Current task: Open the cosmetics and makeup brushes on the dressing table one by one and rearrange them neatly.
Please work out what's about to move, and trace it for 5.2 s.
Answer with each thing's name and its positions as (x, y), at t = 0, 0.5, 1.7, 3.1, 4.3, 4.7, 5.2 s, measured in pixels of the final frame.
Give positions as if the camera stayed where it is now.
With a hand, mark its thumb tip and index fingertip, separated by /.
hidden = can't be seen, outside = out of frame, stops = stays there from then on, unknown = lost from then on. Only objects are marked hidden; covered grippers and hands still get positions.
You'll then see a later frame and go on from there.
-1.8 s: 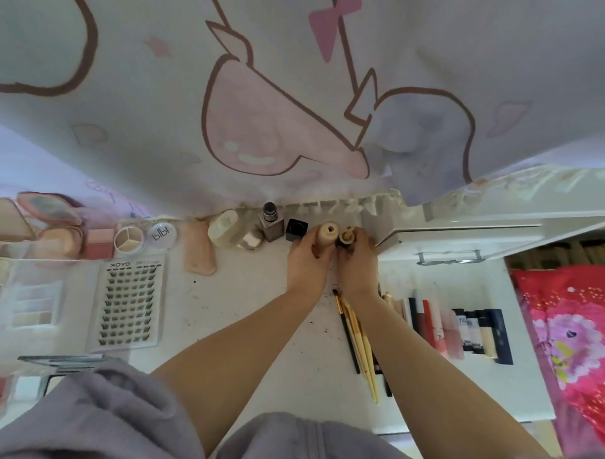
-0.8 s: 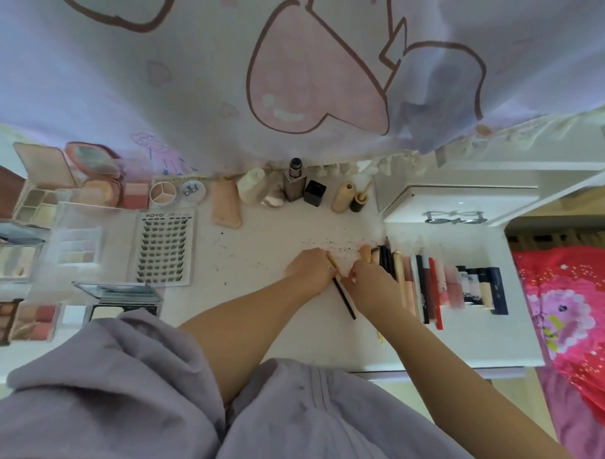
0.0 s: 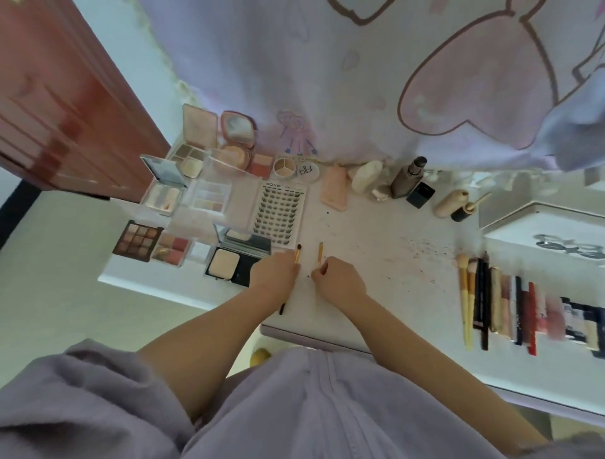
yellow brush with fluffy blond bristles: (465, 298) (465, 298) (420, 302) (323, 263) stops
yellow brush with dark-tipped bristles: (471, 300) (471, 300) (441, 300) (355, 277) stops
slim black eyeliner pen: (477, 293) (477, 293) (477, 293) (482, 294) (461, 288) (393, 265) (352, 268)
black eyeliner cap: hidden hidden hidden hidden (499, 294) (476, 276) (378, 271)
left hand: (297, 259)/(289, 263) (314, 252)/(300, 254) (415, 280)/(414, 289) (476, 276)/(459, 271) (441, 281)/(431, 282) (380, 263)/(378, 269) (354, 246)/(340, 250)
right hand: (315, 269)/(322, 275) (340, 257)/(346, 271) (430, 271)/(438, 288) (480, 263)/(480, 272) (453, 278)/(451, 295) (439, 264)/(436, 271) (366, 256)/(373, 268)

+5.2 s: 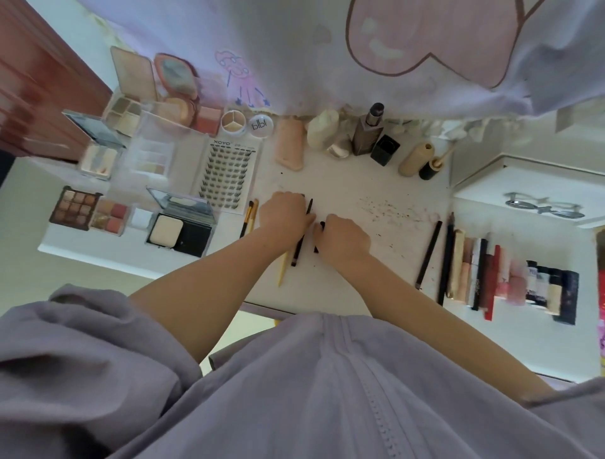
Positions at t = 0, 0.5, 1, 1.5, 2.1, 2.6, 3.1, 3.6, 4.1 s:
slim black eyeliner pen: (428, 256) (428, 256) (428, 239) (414, 248) (339, 229) (316, 235) (327, 233) stops
black eyeliner cap: hidden hidden hidden (424, 248) (373, 232) (324, 241) stops
long black eyebrow pencil: (446, 261) (446, 261) (446, 261) (446, 261) (446, 261) (446, 261) (446, 261) (412, 257) (385, 244)
small clear pencil cap: hidden hidden hidden hidden hidden hidden hidden (430, 205) (407, 219)
left hand: (311, 209)/(295, 214) (416, 225)/(399, 227) (420, 242)/(408, 240) (405, 245)/(395, 248) (342, 209)/(335, 219) (325, 209)/(310, 213) (432, 233)/(422, 228) (432, 220)/(428, 224) (393, 232)/(387, 241)
right hand: (322, 220)/(329, 233) (432, 214)/(435, 231) (433, 212)/(440, 236) (413, 245)/(409, 260) (371, 232)/(375, 237) (327, 222)/(336, 237) (454, 206)/(462, 211) (432, 205)/(439, 221) (415, 218)/(410, 226)

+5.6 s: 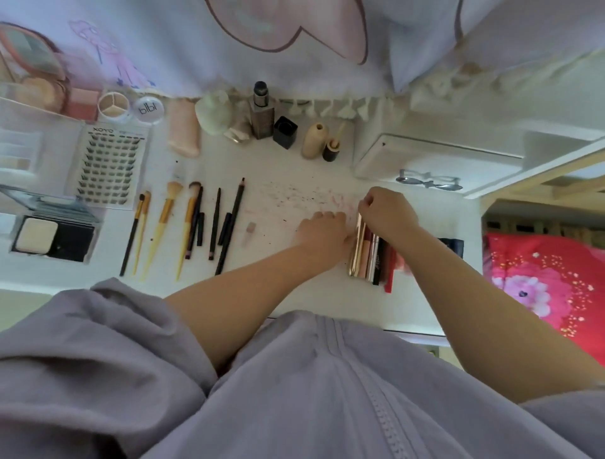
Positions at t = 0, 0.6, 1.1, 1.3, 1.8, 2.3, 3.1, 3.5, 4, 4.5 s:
gold mascara tube: (357, 253) (338, 228) (307, 227) (302, 226) (285, 214) (285, 209) (258, 224) (227, 220) (275, 230) (250, 221)
gold mascara cap with wand: (361, 224) (343, 215) (329, 214) (333, 216) (321, 204) (320, 206) (317, 222) (338, 222) (291, 237) (260, 238)
left hand: (350, 228)/(336, 220) (335, 223)/(325, 215) (319, 219)/(311, 222) (309, 220)/(305, 216) (294, 204)/(297, 199) (293, 201)/(299, 194) (273, 216)/(270, 230) (247, 211)/(249, 224) (287, 212)/(269, 221) (278, 186)/(258, 191)
right hand: (366, 200)/(365, 206) (333, 199)/(343, 217) (319, 203)/(318, 211) (323, 192)/(325, 224) (316, 195)/(312, 202) (314, 192)/(310, 208) (328, 211)/(325, 212) (352, 221)/(346, 222) (294, 237)/(301, 247) (291, 214)/(303, 229)

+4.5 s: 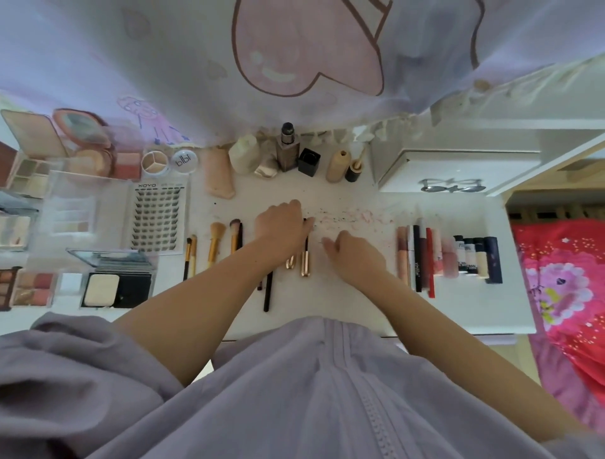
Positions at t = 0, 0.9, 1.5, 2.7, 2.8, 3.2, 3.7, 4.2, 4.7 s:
peach lip gloss tube: (404, 267) (369, 239) (347, 246) (341, 230) (341, 230) (343, 225) (338, 223) (336, 226) (306, 226)
mauve lip gloss cap with wand: (403, 238) (383, 232) (361, 243) (364, 224) (365, 225) (369, 218) (363, 218) (367, 219) (376, 222)
left hand: (310, 212)/(293, 219) (374, 238)/(366, 236) (354, 248)/(342, 248) (348, 228)/(336, 227) (348, 228)/(337, 227) (350, 222)/(340, 221) (343, 222)/(335, 221) (343, 227)/(335, 225) (316, 222)/(305, 232)
right hand: (327, 236)/(338, 248) (379, 217)/(386, 238) (353, 241)/(353, 259) (367, 210)/(366, 238) (368, 218)/(365, 235) (373, 206)/(365, 228) (367, 209)/(362, 222) (369, 212)/(362, 228) (398, 227)/(386, 225)

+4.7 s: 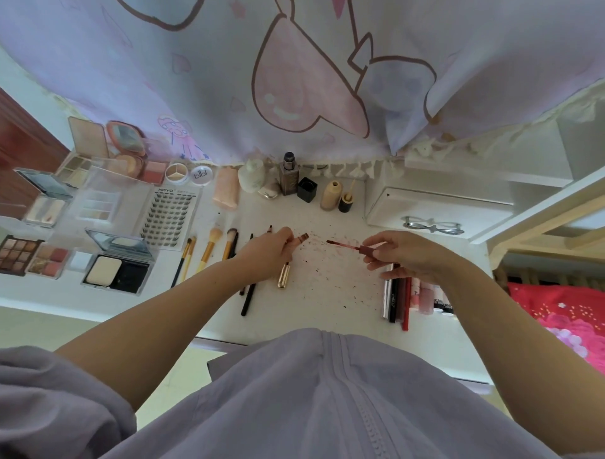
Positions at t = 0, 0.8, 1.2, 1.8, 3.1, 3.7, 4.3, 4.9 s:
peach lip gloss tube: (294, 243) (298, 261) (301, 270) stops
mauve lip gloss cap with wand: (357, 248) (308, 261) (311, 269) stops
silver mascara tube: (387, 298) (387, 298) (387, 298) (355, 280) (325, 251) (337, 259) (319, 245) (316, 270)
silver mascara cap with thin wand: hidden (388, 268) (388, 268) (368, 268) (356, 253) (362, 264) (393, 258) (332, 268)
left hand: (301, 238)/(291, 247) (301, 253)/(288, 255) (370, 260)/(359, 257) (354, 280)/(346, 277) (328, 248)/(321, 251) (339, 257)/(335, 258) (318, 249)/(313, 248) (324, 254)/(308, 254)
right hand: (374, 253)/(363, 250) (305, 266)/(316, 279) (391, 249)/(395, 258) (357, 252)/(363, 273) (357, 233)/(354, 259) (361, 253)/(353, 271) (404, 267)/(393, 265) (327, 276)/(335, 286)

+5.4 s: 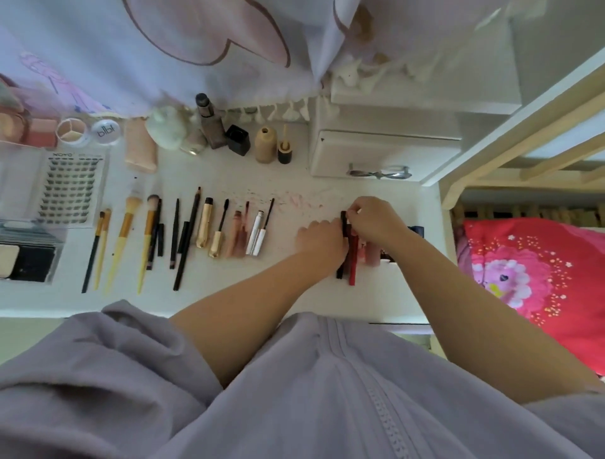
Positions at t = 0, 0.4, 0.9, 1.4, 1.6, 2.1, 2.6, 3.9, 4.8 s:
thick black eyeliner pen: (342, 245) (327, 223) (307, 233) (301, 241) (296, 242) (276, 235) (298, 244) (266, 242) (266, 242)
short black pen cap: hidden hidden hidden hidden hidden (288, 237) (308, 248) (285, 228) hidden
dark rose lip gloss with silver cap: (348, 254) (348, 254) (348, 254) (348, 254) (348, 254) (348, 254) (348, 254) (348, 254) (341, 203)
left hand: (342, 231)/(333, 229) (323, 229)/(315, 229) (293, 244)/(292, 243) (281, 253)/(279, 250) (265, 246)/(269, 242) (271, 240)/(265, 238) (298, 249)/(292, 256) (348, 228)/(335, 226) (324, 206)/(321, 203)
right hand: (355, 210)/(351, 219) (331, 206)/(338, 226) (312, 212)/(316, 236) (311, 226)/(311, 243) (309, 216)/(314, 240) (287, 233)/(281, 244) (305, 248)/(301, 256) (348, 195)/(363, 208) (352, 179)/(345, 210)

